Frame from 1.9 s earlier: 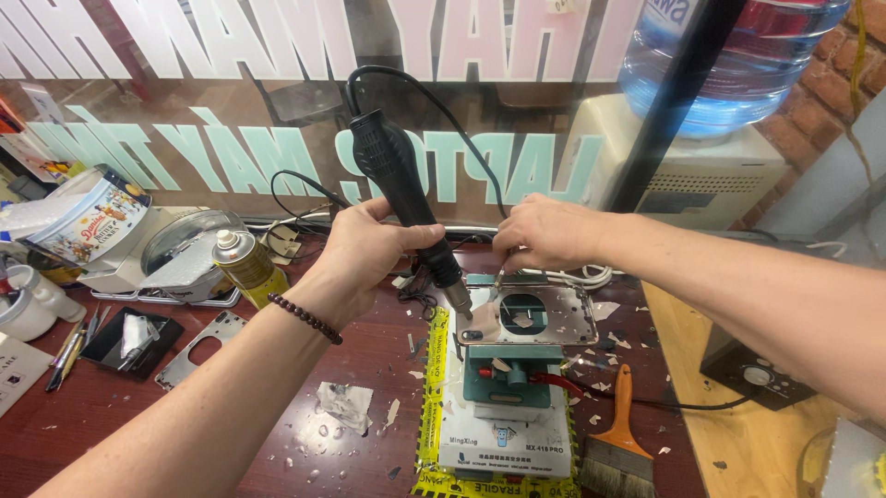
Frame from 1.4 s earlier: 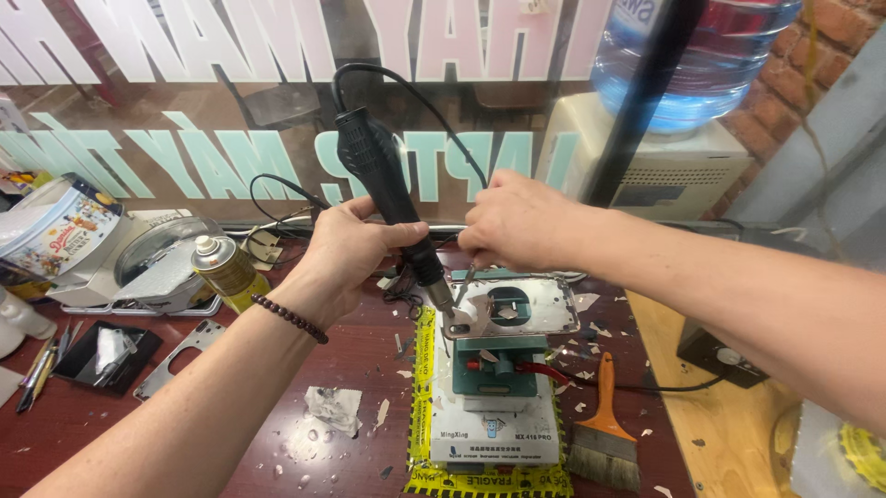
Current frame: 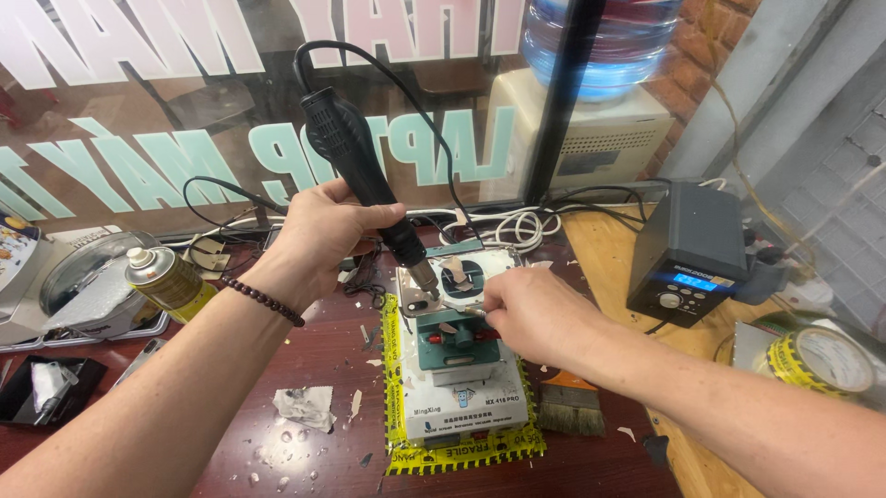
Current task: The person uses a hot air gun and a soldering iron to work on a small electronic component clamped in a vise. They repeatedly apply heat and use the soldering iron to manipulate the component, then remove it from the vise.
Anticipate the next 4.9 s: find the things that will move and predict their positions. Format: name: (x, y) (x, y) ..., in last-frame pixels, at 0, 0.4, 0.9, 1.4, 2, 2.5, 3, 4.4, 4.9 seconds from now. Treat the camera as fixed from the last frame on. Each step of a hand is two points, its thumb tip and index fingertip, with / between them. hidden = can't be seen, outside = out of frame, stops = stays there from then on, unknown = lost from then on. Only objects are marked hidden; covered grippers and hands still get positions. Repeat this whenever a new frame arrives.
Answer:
black hot air gun: (370, 185) (367, 186) (367, 187) (332, 185) (333, 182) (345, 186) (319, 187) stops
thin metal scraping tool: (468, 310) (467, 306) (469, 303) (470, 301) (463, 290) (458, 290) (458, 288) (446, 285) (447, 289)
left hand: (397, 210)/(393, 200) (396, 210)/(392, 199) (394, 214)/(392, 203) (365, 209)/(362, 197) (366, 206)/(362, 194) (374, 211)/(370, 201) (351, 208)/(347, 200) (351, 211)/(348, 201) (359, 210)/(355, 199)
right hand: (493, 317)/(494, 318) (498, 310)/(498, 308) (492, 307)/(492, 307) (495, 304)/(489, 303) (487, 286)/(487, 285) (477, 286)/(471, 284) (478, 286)/(479, 283) (466, 282)/(467, 279) (466, 286)/(468, 284)

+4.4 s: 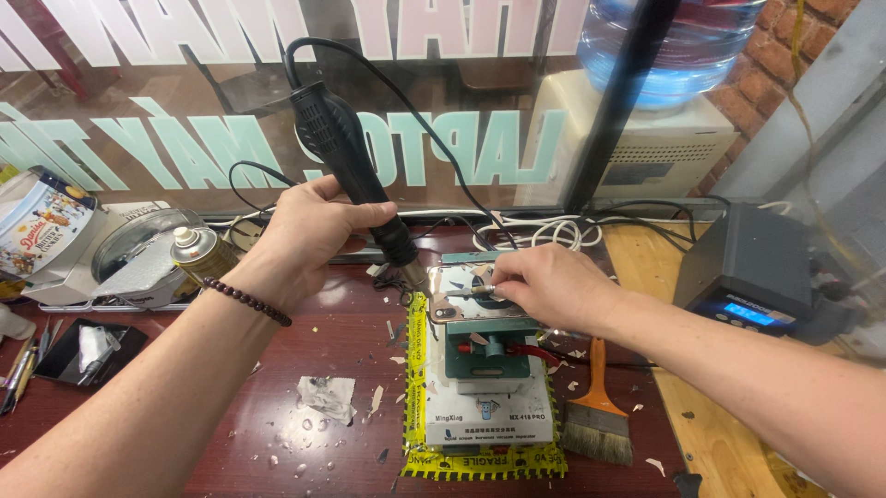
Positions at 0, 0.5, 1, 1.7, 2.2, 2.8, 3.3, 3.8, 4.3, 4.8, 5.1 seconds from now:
thin metal scraping tool: (478, 290) (477, 294) (467, 285) (456, 296) (473, 292) (467, 293) (469, 290) (467, 281) (461, 285) (454, 289) (464, 290)
right hand: (499, 290)/(499, 286) (498, 293)/(500, 291) (493, 290)/(494, 284) (479, 297)/(479, 296) (496, 293)/(494, 287) (492, 293)/(487, 290) (490, 290)/(491, 285) (485, 281)/(488, 278) (483, 286)/(486, 285) (474, 292)/(480, 290) (484, 289)/(488, 287)

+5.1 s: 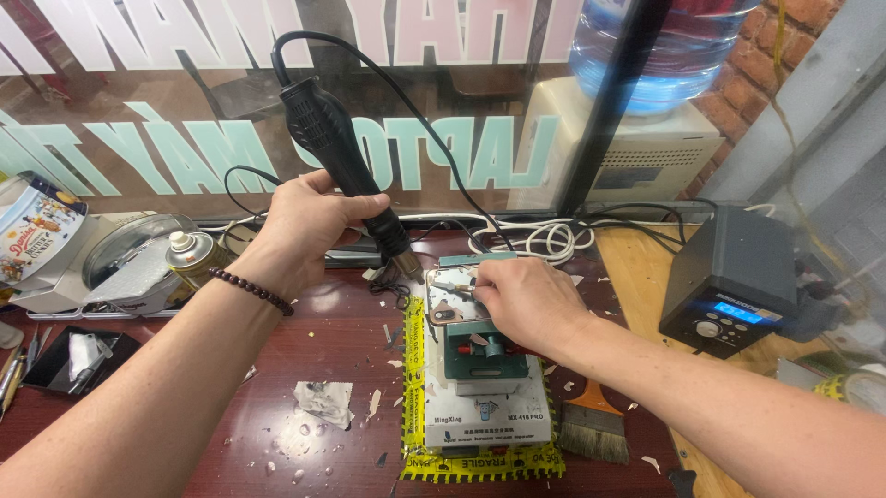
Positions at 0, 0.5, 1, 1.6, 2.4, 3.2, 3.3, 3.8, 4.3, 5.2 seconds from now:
black hot air gun: (352, 176) (362, 174) (353, 168) (359, 169) (355, 180) (370, 192) (369, 191) (359, 194) (363, 196) (366, 189)
thin metal scraping tool: (461, 292) (458, 292) (459, 280) (463, 286) (484, 301) (472, 295) (470, 295) (471, 296) (487, 297) (472, 306)
left hand: (382, 200)/(379, 192) (389, 200)/(385, 186) (385, 195)/(379, 182) (386, 193)/(381, 183) (385, 203)/(383, 196) (398, 217)/(398, 204) (397, 217)/(396, 205) (387, 217)/(383, 208) stops
right hand: (480, 291)/(485, 289) (475, 295)/(484, 292) (474, 280)/(482, 282) (481, 290)/(486, 287) (507, 300)/(511, 295) (495, 294)/(495, 287) (495, 295)/(493, 288) (494, 293)/(495, 287) (509, 294)/(511, 289) (490, 306)/(499, 305)

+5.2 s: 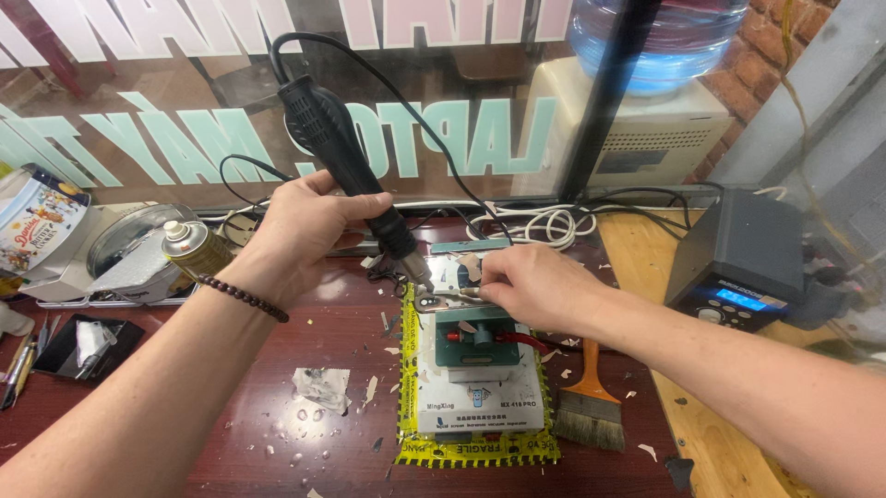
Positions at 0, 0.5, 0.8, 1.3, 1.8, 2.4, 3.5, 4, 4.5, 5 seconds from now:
black hot air gun: (354, 176) (365, 190) (373, 190) (328, 185) (338, 185) (344, 190) (346, 189) (346, 191) (346, 190) (335, 188)
thin metal scraping tool: (467, 293) (481, 300) (479, 303) (450, 273) (446, 267) (449, 277) (443, 275) (442, 278) (451, 285) (450, 284)
left hand: (380, 200)/(376, 192) (394, 216)/(390, 204) (403, 215)/(400, 206) (361, 207)/(357, 198) (369, 206)/(367, 197) (372, 214)/(367, 203) (376, 212)/(373, 201) (377, 212)/(374, 203) (375, 213)/(372, 203) (364, 211)/(362, 202)
right hand: (484, 294)/(494, 292) (500, 299)/(511, 294) (501, 306)/(511, 303) (475, 265)/(473, 256) (459, 258)/(457, 251) (462, 271)/(463, 267) (458, 265)/(458, 258) (456, 271)/(458, 265) (467, 277)/(476, 273) (471, 278)/(475, 269)

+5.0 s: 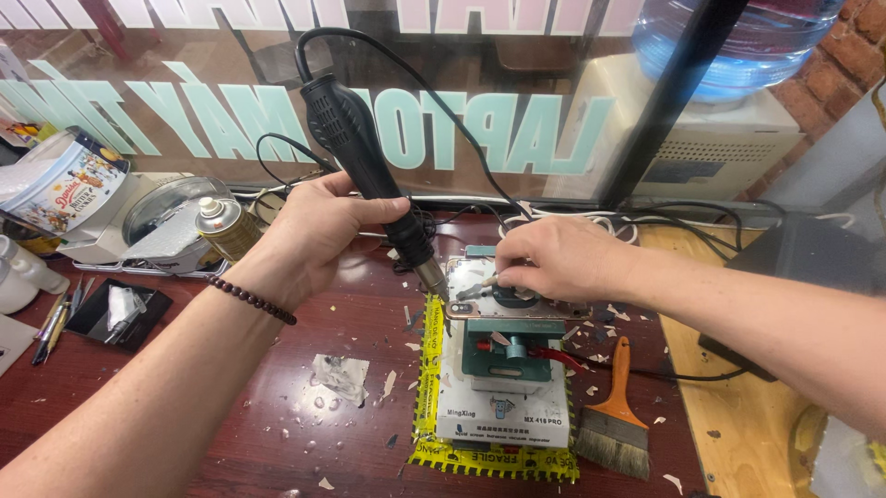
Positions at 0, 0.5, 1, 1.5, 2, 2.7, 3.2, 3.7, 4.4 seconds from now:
black hot air gun: (372, 178) (373, 181) (373, 182) (375, 183) (377, 182) (369, 184) (370, 185) (370, 177) (377, 151)
thin metal scraping tool: (480, 286) (479, 287) (481, 285) (477, 283) (478, 287) (467, 279) (475, 285) (475, 266) (476, 282)
left hand: (401, 205)/(399, 194) (401, 207)/(399, 196) (403, 206)/(401, 196) (401, 208)/(401, 198) (405, 206)/(403, 196) (400, 209)/(398, 198) (399, 209)/(398, 199) (396, 202)/(393, 193) (406, 173)/(398, 167)
right hand: (503, 283)/(508, 273) (498, 282)/(502, 276) (505, 281)/(508, 272) (495, 278)/(500, 267) (496, 286)/(499, 276) (482, 273)/(482, 261) (489, 277)/(492, 271) (498, 260)/(498, 256) (492, 296)/(493, 287)

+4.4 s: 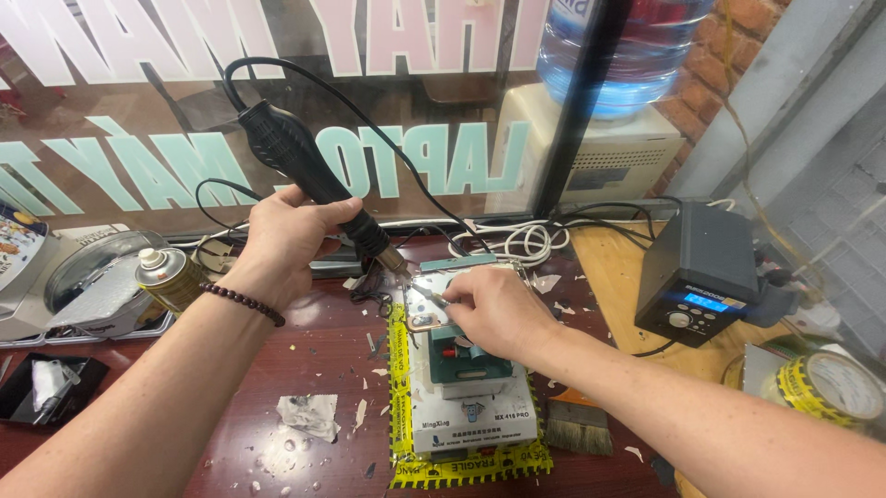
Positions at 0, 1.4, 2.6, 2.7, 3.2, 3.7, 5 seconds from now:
thin metal scraping tool: (433, 297) (446, 279) (433, 281) (433, 281) (434, 282) (436, 279) (443, 284)
left hand: (355, 203)/(346, 198) (345, 189)/(341, 189) (349, 187)/(347, 183) (348, 192)/(343, 187) (345, 186)/(342, 182) (354, 194)/(353, 190) (336, 195)/(335, 192)
right hand: (450, 309)/(450, 300) (465, 284)/(464, 282) (458, 281)/(455, 275) (460, 284)/(455, 278) (457, 285)/(452, 277) (458, 281)/(455, 275) (467, 290)/(468, 277)

